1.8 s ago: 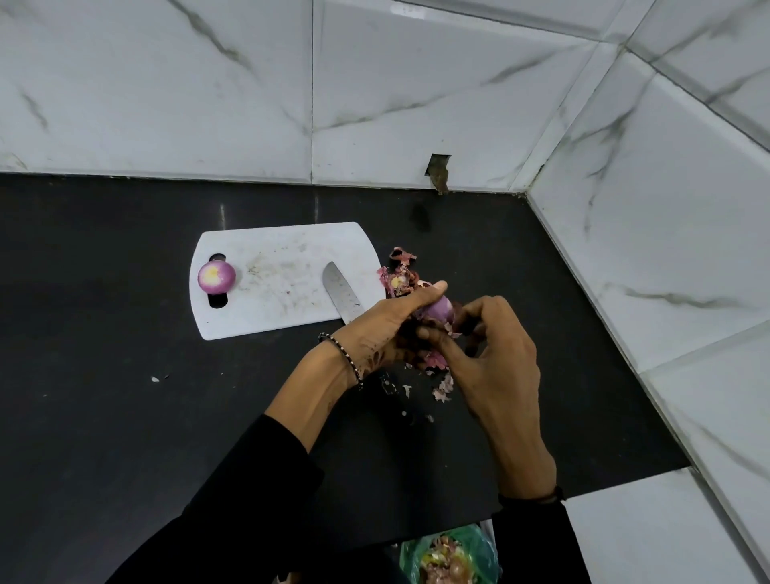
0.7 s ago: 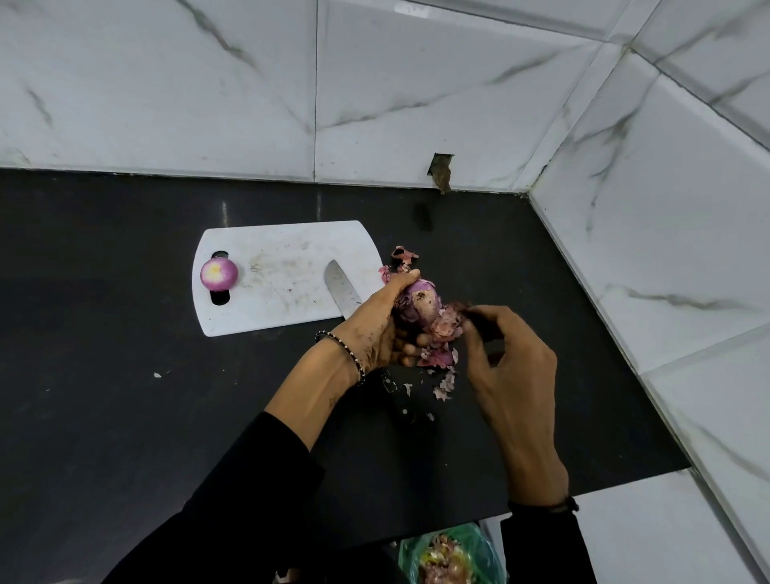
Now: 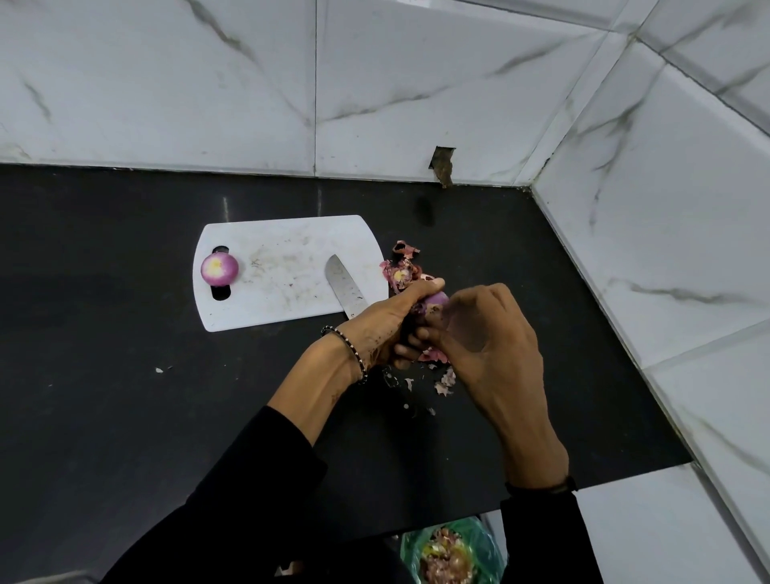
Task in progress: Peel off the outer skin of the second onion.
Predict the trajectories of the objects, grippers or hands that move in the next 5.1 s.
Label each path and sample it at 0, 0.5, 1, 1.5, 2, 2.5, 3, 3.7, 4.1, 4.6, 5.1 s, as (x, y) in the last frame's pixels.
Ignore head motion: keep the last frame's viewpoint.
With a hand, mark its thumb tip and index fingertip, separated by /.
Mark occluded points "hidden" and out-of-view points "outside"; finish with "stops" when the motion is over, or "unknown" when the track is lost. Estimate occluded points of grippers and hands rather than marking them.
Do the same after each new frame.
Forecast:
partly peeled red onion: (431, 307) (437, 308) (438, 309) (442, 312) (449, 317) (451, 317) (448, 318) (446, 324) (442, 317) (421, 305) (429, 310)
left hand: (442, 277)/(431, 329) (445, 275)/(435, 330) (443, 276)/(444, 332) (455, 274)/(445, 339) (459, 284)/(446, 334) (464, 287)/(457, 336) (454, 287)/(438, 340) (452, 294)/(440, 339) (445, 287)/(432, 339) (425, 272)/(421, 329) (437, 277)/(437, 337)
right hand: (424, 329)/(443, 309) (433, 330)/(456, 302) (432, 332)/(453, 326) (435, 335)/(454, 307) (442, 344)/(451, 320) (443, 345)/(457, 315) (438, 340)/(452, 327) (431, 346)/(441, 323) (437, 340)/(451, 336) (448, 343)/(454, 327) (432, 335)/(450, 304)

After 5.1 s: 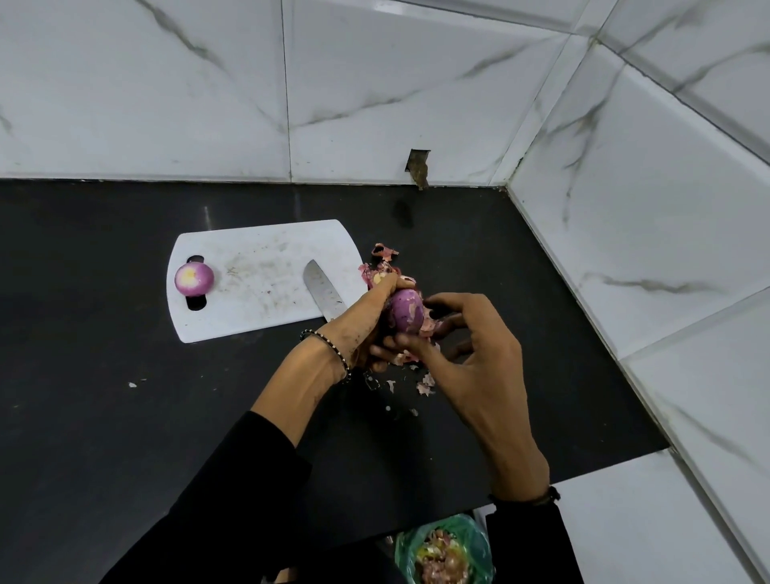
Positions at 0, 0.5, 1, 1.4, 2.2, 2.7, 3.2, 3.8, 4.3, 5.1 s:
partly peeled red onion: (404, 311) (410, 319) (406, 317) (404, 314) (402, 328) (421, 314) (404, 321) (382, 295) (375, 305) (367, 311)
left hand: (412, 277)/(413, 337) (418, 287)/(405, 343) (413, 285)/(403, 338) (404, 282)/(406, 338) (400, 304)/(412, 308) (416, 296)/(440, 311) (416, 286)/(439, 304) (379, 266)/(412, 303) (382, 276)/(395, 327) (375, 280)/(381, 330)
right hand: (407, 335)/(424, 303) (401, 346)/(417, 323) (416, 332)/(418, 305) (427, 336)/(416, 322) (436, 254)/(429, 244) (459, 247)/(413, 268) (452, 246)/(409, 249) (418, 284)/(418, 279) (366, 328)/(385, 285) (396, 320)/(394, 311)

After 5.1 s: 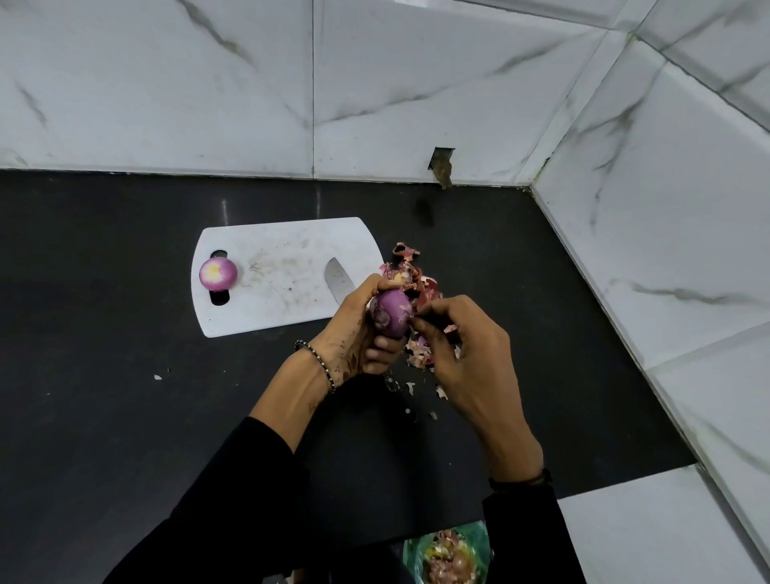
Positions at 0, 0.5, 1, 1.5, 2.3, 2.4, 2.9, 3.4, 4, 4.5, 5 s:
left hand: (400, 282)/(405, 333) (392, 287)/(404, 330) (404, 293)/(406, 334) (404, 290)/(410, 338) (404, 293)/(415, 325) (402, 293)/(411, 324) (404, 295)/(401, 338) (413, 298)/(397, 348) (413, 292)/(418, 338) (408, 277)/(425, 325) (396, 280)/(406, 325)
right hand: (421, 324)/(419, 314) (429, 330)/(428, 309) (379, 347)/(402, 316) (381, 341)/(412, 332) (368, 348)/(400, 313) (368, 347)/(400, 316) (383, 347)/(409, 306) (392, 347)/(407, 336) (418, 330)/(419, 319) (422, 330)/(420, 321) (467, 331)/(467, 322)

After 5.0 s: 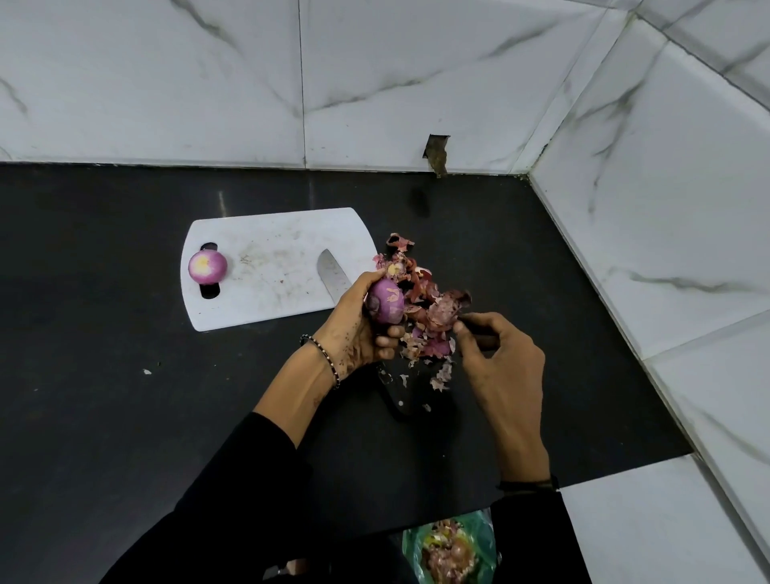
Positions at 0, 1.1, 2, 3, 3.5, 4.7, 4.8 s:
partly peeled red onion: (385, 301) (398, 309) (396, 312) (396, 309) (401, 307) (409, 302) (410, 302)
left hand: (387, 271)/(397, 317) (408, 271)/(405, 334) (408, 274)/(403, 335) (405, 273)/(404, 325) (409, 270)/(416, 328) (410, 268)/(418, 314) (407, 266)/(417, 316)
right hand: (459, 322)/(459, 314) (384, 333)/(413, 319) (381, 337)/(415, 306) (380, 330)/(411, 301) (389, 328)/(421, 298) (394, 326)/(417, 294) (398, 325)/(415, 303)

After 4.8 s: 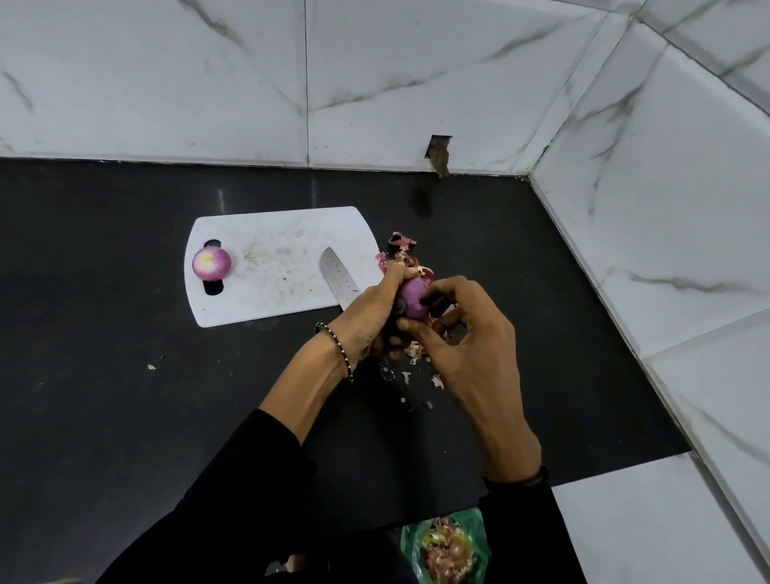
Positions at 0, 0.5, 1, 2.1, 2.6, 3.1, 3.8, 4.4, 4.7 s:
partly peeled red onion: (414, 299) (418, 296) (413, 300) (413, 297) (413, 303) (433, 314) (428, 330) (416, 330) (422, 313)
left hand: (411, 264)/(421, 313) (418, 262)/(426, 311) (409, 266)/(413, 318) (411, 266)/(418, 324) (431, 280)/(440, 293) (439, 295)/(457, 317) (439, 293)/(447, 307) (413, 308)/(441, 321) (417, 288)/(445, 307)
right hand: (402, 322)/(419, 299) (413, 318)/(436, 301) (416, 328)/(422, 309) (406, 316)/(439, 304) unknown

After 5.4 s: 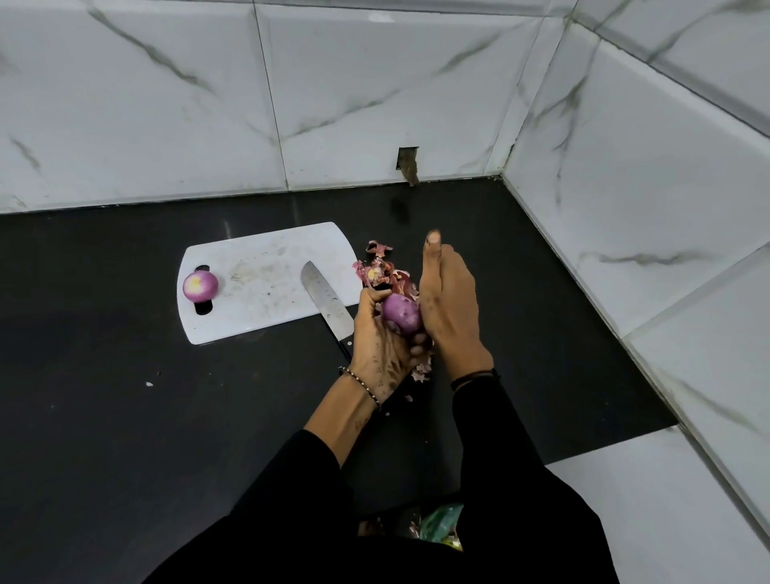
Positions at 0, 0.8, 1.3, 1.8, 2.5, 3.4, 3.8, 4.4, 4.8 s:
partly peeled red onion: (402, 313) (411, 287) (397, 289) (392, 287) (392, 303) (391, 309) (392, 304) (392, 297) (391, 292)
left hand: (391, 286)/(430, 318) (405, 262)/(443, 296) (390, 260)/(418, 301) (388, 259)/(389, 311) (404, 267)/(393, 315) (402, 270)/(388, 319) (403, 266)/(384, 318) (399, 264)/(383, 314) (390, 264)/(406, 309)
right hand: (433, 235)/(426, 274) (422, 295)/(434, 278) (419, 286)/(428, 273) (390, 308)/(407, 277) (380, 325)/(397, 293) (379, 331)/(398, 302) (382, 328)/(405, 299) (385, 321)/(406, 312) (389, 311)/(412, 289)

